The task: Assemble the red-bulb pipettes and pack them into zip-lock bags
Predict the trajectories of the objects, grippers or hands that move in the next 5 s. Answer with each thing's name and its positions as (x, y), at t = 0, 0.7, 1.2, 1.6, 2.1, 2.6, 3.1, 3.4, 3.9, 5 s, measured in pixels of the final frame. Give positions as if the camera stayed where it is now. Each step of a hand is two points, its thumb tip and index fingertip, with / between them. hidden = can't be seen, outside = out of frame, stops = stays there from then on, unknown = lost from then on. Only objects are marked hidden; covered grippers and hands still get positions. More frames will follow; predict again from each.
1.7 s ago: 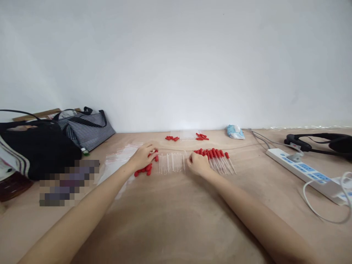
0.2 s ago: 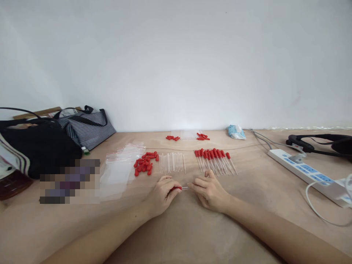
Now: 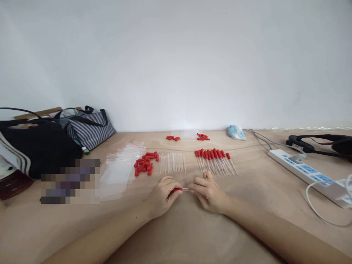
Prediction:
red rubber bulb: (178, 189) (179, 193) (207, 152) (202, 152) hidden hidden hidden hidden hidden hidden
red rubber bulb: hidden hidden hidden hidden (150, 153) (156, 147) (173, 188) (174, 184) (175, 183) (179, 179)
clear glass pipette tube: hidden hidden hidden hidden (184, 162) (188, 166) (193, 171) (188, 182) (188, 182) (191, 183)
left hand: (180, 190)/(182, 194) (182, 196)/(182, 192) (178, 191)/(180, 185) (179, 191)/(180, 188) (151, 151)/(153, 152) (154, 150)/(157, 148) (172, 189)/(172, 186) (176, 183)/(179, 185) (176, 185)/(180, 186) (178, 189)/(179, 175)
right hand: (195, 190)/(188, 192) (189, 191)/(189, 193) (208, 156)/(208, 153) (200, 157)/(201, 157) (184, 163)/(188, 167) unknown

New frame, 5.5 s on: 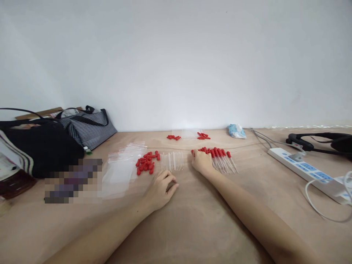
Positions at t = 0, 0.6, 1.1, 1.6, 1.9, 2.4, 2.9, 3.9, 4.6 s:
red rubber bulb: (158, 155) (158, 156) (164, 166) (173, 183) (171, 185) (176, 181) (175, 186) (188, 155) (194, 152)
clear glass pipette tube: hidden (183, 161) (181, 161) (193, 171) (191, 183) (190, 181) (187, 185) (196, 163) hidden
left hand: (176, 185)/(176, 185) (161, 148)/(155, 150) (155, 148)/(156, 146) (169, 181)/(172, 183) (173, 187)/(176, 182) (179, 182)/(181, 185) (179, 186)/(180, 190) (174, 182)/(176, 168) (173, 177)/(174, 175)
right hand: (196, 158)/(194, 157) (184, 158)/(187, 162) (180, 159)/(183, 160) (200, 177)/(195, 174) (196, 185)/(191, 185) (195, 184)/(189, 183) (196, 186)/(187, 186) (197, 166)/(195, 168) (188, 159)/(191, 162)

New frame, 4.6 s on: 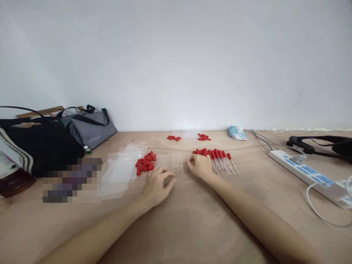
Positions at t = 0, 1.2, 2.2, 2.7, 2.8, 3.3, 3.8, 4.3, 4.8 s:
red rubber bulb: hidden (177, 179) (177, 187) (178, 188) (178, 188) (208, 153) (201, 152) hidden hidden
clear glass pipette tube: hidden (189, 177) (188, 186) (187, 188) (187, 187) hidden hidden hidden hidden
red rubber bulb: hidden hidden hidden hidden hidden hidden hidden (150, 151) (150, 143)
left hand: (173, 178)/(174, 176) (180, 182)/(183, 181) (180, 187)/(181, 191) (181, 188)/(182, 193) (182, 188)/(182, 193) (176, 185)/(176, 188) (177, 186)/(176, 188) (153, 152)/(151, 151) (155, 144)/(154, 145)
right hand: (189, 160)/(191, 163) (197, 182)/(190, 179) (196, 187)/(191, 189) (190, 187)/(188, 192) (189, 187)/(187, 190) (207, 157)/(206, 154) (198, 157)/(200, 157) (177, 158)/(181, 158) (181, 158)/(182, 163)

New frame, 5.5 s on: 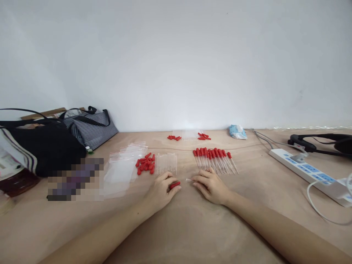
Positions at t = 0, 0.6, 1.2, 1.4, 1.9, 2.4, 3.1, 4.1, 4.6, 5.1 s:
red rubber bulb: (174, 185) (177, 183) (179, 192) (179, 187) (192, 151) stops
clear glass pipette tube: (193, 181) (189, 185) (189, 193) (189, 189) (196, 161) hidden hidden (196, 165) stops
red rubber bulb: hidden hidden hidden hidden hidden (154, 158) (160, 151) (176, 182) (177, 187) (176, 189)
clear glass pipette tube: hidden hidden hidden hidden hidden (177, 162) (182, 156) (188, 182) (188, 186) (187, 188)
left hand: (178, 186)/(179, 184) (180, 184)/(183, 187) (184, 193)/(185, 197) (183, 189)/(184, 193) (176, 185)/(176, 187) (160, 161)/(159, 162) (160, 153)/(159, 152) (179, 184)/(181, 185) (180, 187)/(181, 190) (181, 189)/(181, 192)
right hand: (195, 184)/(191, 182) (192, 188)/(185, 183) (190, 192)/(186, 195) (189, 192)/(184, 192) (194, 161)/(192, 157) (181, 160)/(184, 163) (183, 161)/(184, 164) (193, 186)/(186, 183) (197, 187)/(185, 186) (189, 189)/(184, 191)

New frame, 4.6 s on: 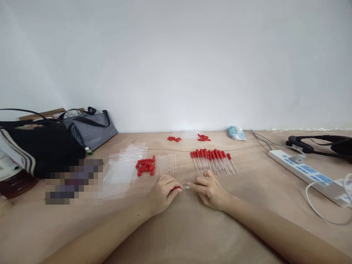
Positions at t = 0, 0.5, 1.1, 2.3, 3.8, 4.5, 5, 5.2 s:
red rubber bulb: (178, 188) (177, 190) (189, 167) hidden (190, 155) stops
clear glass pipette tube: (188, 187) (187, 189) (200, 172) hidden (196, 165) stops
red rubber bulb: hidden hidden hidden (153, 164) (175, 182) (178, 181) (178, 189) (178, 190)
clear glass pipette tube: hidden hidden hidden (177, 161) (197, 174) (190, 181) (189, 188) (189, 190)
left hand: (181, 188)/(181, 191) (182, 190)/(181, 193) (177, 186)/(177, 177) (159, 163)/(158, 158) (174, 182)/(176, 182) (179, 183)/(182, 184) (182, 189)/(183, 192) (183, 191)/(184, 194)
right hand: (197, 187)/(186, 187) (190, 190)/(185, 192) (202, 173)/(199, 174) (179, 164)/(180, 162) (204, 178)/(201, 180) (196, 183)/(190, 184) (195, 189)/(190, 191) (194, 190)/(191, 194)

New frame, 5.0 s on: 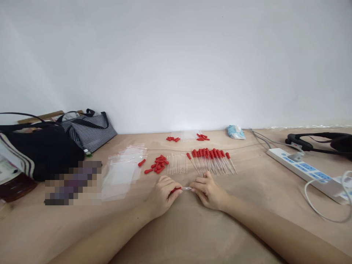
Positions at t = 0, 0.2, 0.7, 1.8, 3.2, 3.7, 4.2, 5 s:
red rubber bulb: (149, 171) (149, 171) (149, 171) (146, 171) (176, 188) (176, 191) (178, 183) hidden
clear glass pipette tube: hidden hidden hidden (185, 164) (189, 187) (188, 190) (189, 185) hidden
left hand: (181, 189)/(182, 192) (182, 191)/(183, 194) (182, 191)/(185, 193) (148, 170)/(149, 166) (180, 188)/(182, 191) (182, 191)/(182, 195) (178, 185)/(179, 178) (144, 163)/(145, 164)
right hand: (194, 189)/(189, 191) (193, 191)/(189, 194) (189, 190)/(187, 193) (188, 162)/(190, 164) (195, 185)/(196, 190) (192, 189)/(192, 194) (190, 185)/(192, 187) (183, 161)/(187, 164)

